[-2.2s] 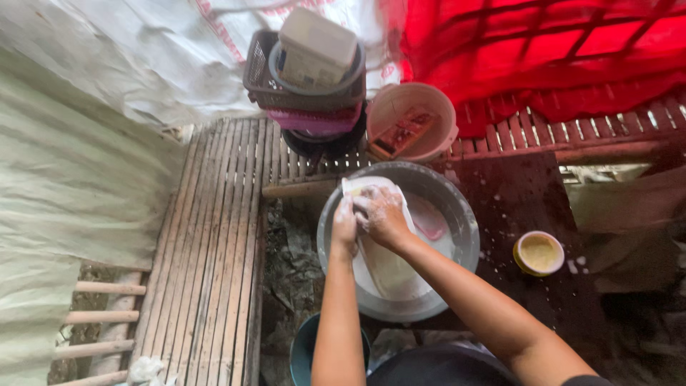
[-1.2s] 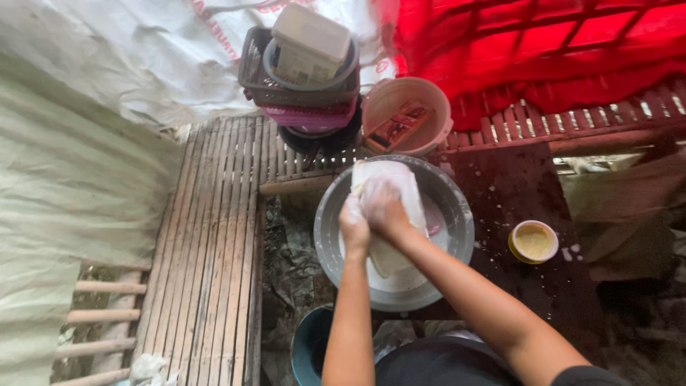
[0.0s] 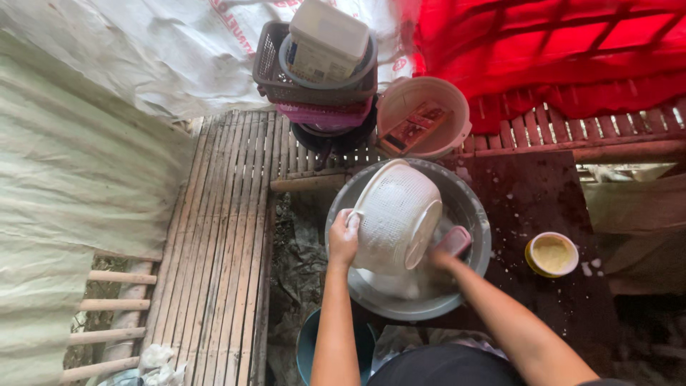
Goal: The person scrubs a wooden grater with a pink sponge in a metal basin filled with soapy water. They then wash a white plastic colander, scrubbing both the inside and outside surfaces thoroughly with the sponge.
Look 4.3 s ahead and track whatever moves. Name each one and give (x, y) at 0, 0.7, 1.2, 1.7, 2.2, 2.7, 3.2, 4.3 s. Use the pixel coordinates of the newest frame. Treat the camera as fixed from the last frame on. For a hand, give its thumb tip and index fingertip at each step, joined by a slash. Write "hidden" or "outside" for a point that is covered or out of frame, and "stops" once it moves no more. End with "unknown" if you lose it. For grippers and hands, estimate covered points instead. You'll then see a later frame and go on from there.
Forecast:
white plastic colander: (397, 217) (406, 222) (407, 228) (403, 230) (411, 231) (404, 229) (398, 213) (387, 226)
round yellow sponge: (420, 175) (397, 178) (407, 168) (413, 169) (405, 168) (398, 195) (420, 166) (388, 178)
left hand: (356, 216)/(357, 213) (378, 216)/(378, 206) (376, 232)/(378, 233) (382, 218)/(376, 224) (386, 234)/(387, 230) (384, 217)/(382, 224) (366, 215)/(367, 221) (355, 216)/(355, 214)
right hand: (422, 265)/(425, 259) (397, 184)/(384, 176) (413, 170)/(406, 171) (408, 173)/(404, 166) (404, 170)/(398, 173) (401, 178)/(404, 157) (426, 175)/(419, 167) (383, 184)/(382, 174)

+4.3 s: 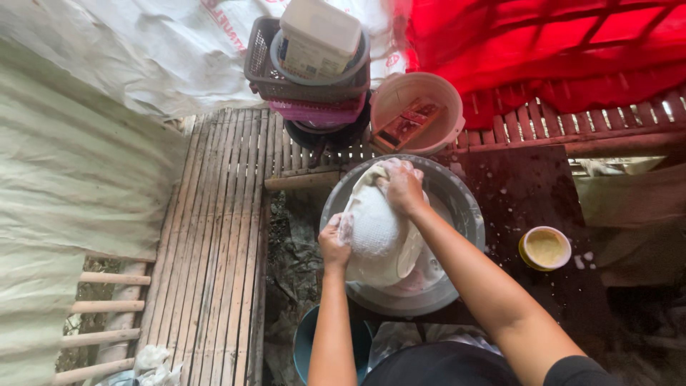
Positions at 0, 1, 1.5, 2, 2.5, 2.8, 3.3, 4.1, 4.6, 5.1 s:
white plastic colander: (382, 225) (391, 236) (394, 218) (387, 232) (392, 231) (398, 224) (394, 231) (381, 230) (376, 231) (374, 232)
round yellow sponge: (382, 177) (374, 171) (379, 184) (376, 170) (385, 177) (366, 204) (376, 193) (380, 202) (382, 206) (372, 205)
left hand: (349, 216)/(350, 214) (363, 211)/(363, 212) (351, 218)/(365, 216) (357, 209)/(357, 206) (359, 224)/(359, 216) (363, 219)/(364, 209) (366, 216)/(359, 221) (338, 223)/(338, 235) (330, 225)/(334, 235) (326, 225)/(333, 238)
right hand: (376, 183)/(376, 173) (378, 181)/(384, 166) (386, 191)/(378, 177) (380, 181)/(381, 167) (382, 178)/(388, 172) (366, 219)/(363, 206) (397, 177)/(385, 175) (427, 265)/(436, 239) (376, 216)/(385, 193) (376, 203)/(375, 188)

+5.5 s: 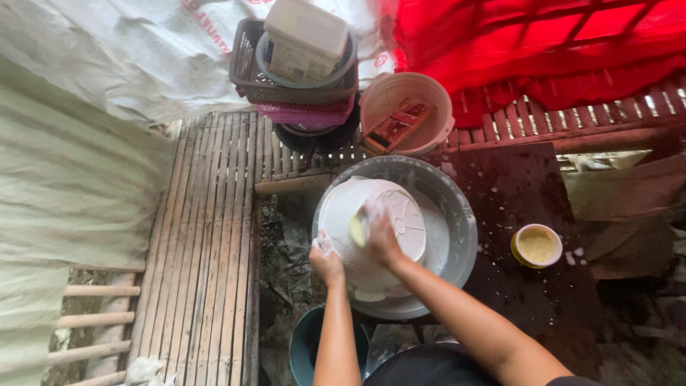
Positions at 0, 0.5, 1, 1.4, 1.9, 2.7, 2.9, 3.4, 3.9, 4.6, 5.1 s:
round yellow sponge: (360, 228) (362, 238) (371, 199) (397, 191) (384, 195) (368, 205) (370, 245) (405, 255) (410, 246) (373, 206) (403, 198)
right hand: (368, 222)/(366, 208) (370, 251)/(366, 236) (377, 216)/(381, 200) (404, 199)/(407, 194) (390, 202)/(390, 192) (378, 209)/(377, 195) (375, 259)/(371, 245) (406, 259)/(406, 252) (406, 252)/(410, 250) (377, 203)/(376, 206) (401, 188)/(402, 192)

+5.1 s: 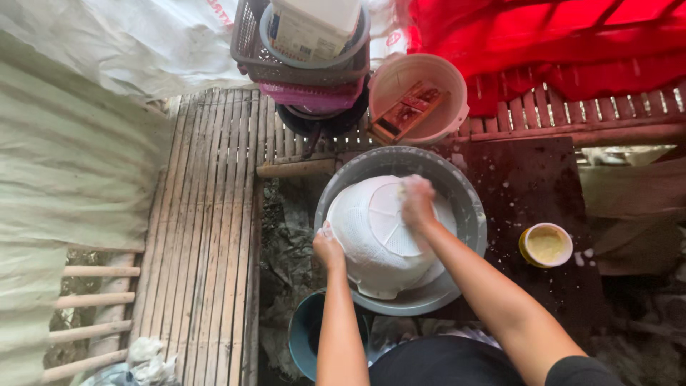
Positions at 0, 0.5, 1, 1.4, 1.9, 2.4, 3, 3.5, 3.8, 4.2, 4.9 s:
white plastic colander: (382, 234) (380, 235) (381, 232) (380, 232) (378, 217) (393, 224) (392, 218) (399, 219) (398, 219) (393, 214) (379, 207)
round yellow sponge: (409, 189) (386, 199) (399, 239) (392, 226) (426, 198) (423, 203) (418, 209) (376, 172) (378, 173) (364, 228) (389, 227)
left hand: (326, 222)/(329, 231) (325, 221)/(328, 231) (324, 220)/(328, 228) (324, 222)/(328, 231) (332, 205)/(334, 212) (385, 237)/(385, 228) (353, 237)/(335, 212) (371, 221)/(363, 192) (371, 223)/(358, 197) (362, 222)/(347, 199) (353, 213)/(344, 197)
right hand: (407, 178)/(408, 183) (382, 212)/(381, 210) (393, 250)/(391, 244) (392, 234)/(388, 231) (428, 196)/(426, 196) (424, 266)/(420, 258) (418, 218)/(417, 195) (367, 181)/(369, 164) (372, 180)/(375, 169) (352, 228)/(347, 228) (378, 243)/(378, 232)

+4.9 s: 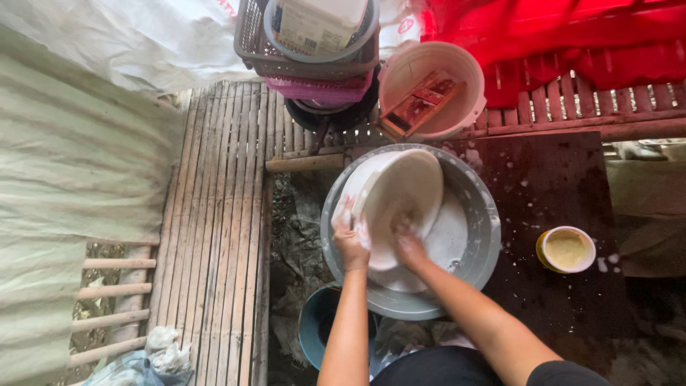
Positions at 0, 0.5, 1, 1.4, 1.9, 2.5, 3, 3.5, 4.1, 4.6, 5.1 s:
white plastic colander: (390, 208) (392, 207) (406, 207) (399, 197) (414, 185) (394, 211) (408, 210) (393, 205) (384, 219) (416, 229) (411, 223)
round yellow sponge: (402, 222) (394, 235) (435, 216) (375, 228) (368, 219) (408, 224) (394, 228) (410, 235) (428, 241) (413, 219) (422, 207)
left hand: (362, 214)/(353, 197) (367, 217)/(349, 193) (378, 241)/(369, 236) (361, 233)/(360, 229) (352, 212)/(340, 189) (343, 214)/(334, 185) (365, 257)/(345, 227) (371, 232)/(366, 199) (354, 211)/(355, 183) (364, 248)/(352, 227) (403, 260)/(394, 238)
right hand: (390, 239)/(390, 227) (391, 251)/(383, 239) (424, 224)/(427, 207) (378, 249)/(373, 234) (369, 229)/(368, 208) (408, 231)/(400, 223) (391, 242)/(385, 231) (368, 258)/(367, 234) (432, 237)/(431, 228) (403, 216)/(404, 215) (429, 197)/(420, 201)

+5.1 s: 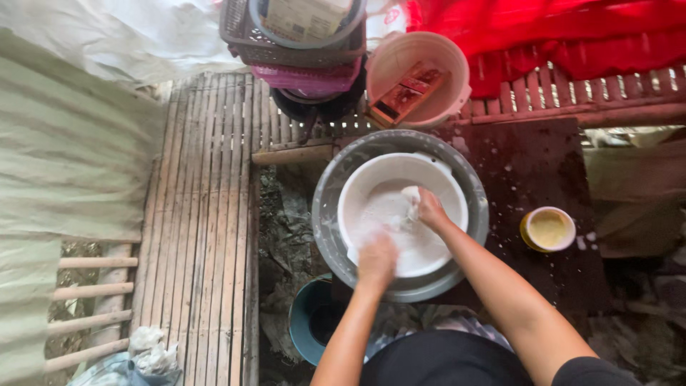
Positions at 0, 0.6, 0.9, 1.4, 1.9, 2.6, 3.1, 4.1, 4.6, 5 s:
white plastic colander: (402, 214) (401, 215) (394, 202) (358, 181) (373, 208) (374, 217) (377, 218) (384, 220) (377, 220) (372, 216)
round yellow sponge: (412, 199) (456, 196) (539, 214) (553, 227) stops
pink scrub brush: hidden hidden hidden hidden (447, 196) (382, 179) (382, 180) (359, 209) (422, 178) (422, 175)
left hand: (395, 250)/(386, 229) (426, 259)/(434, 245) (364, 203)/(364, 202) (301, 204)/(304, 195) (321, 215)/(323, 211) (321, 212)/(327, 219) (322, 213)/(326, 221) (327, 217)/(333, 221) (322, 209)/(326, 215) (317, 209)/(322, 217)
right hand: (417, 190)/(409, 195) (455, 180)/(445, 184) (551, 200)/(557, 195) (415, 224)/(418, 215) (433, 202)/(434, 193) (379, 196)/(383, 178) (375, 208)/(378, 188) (360, 225)/(356, 207) (410, 192)/(414, 181) (411, 192)/(413, 179)

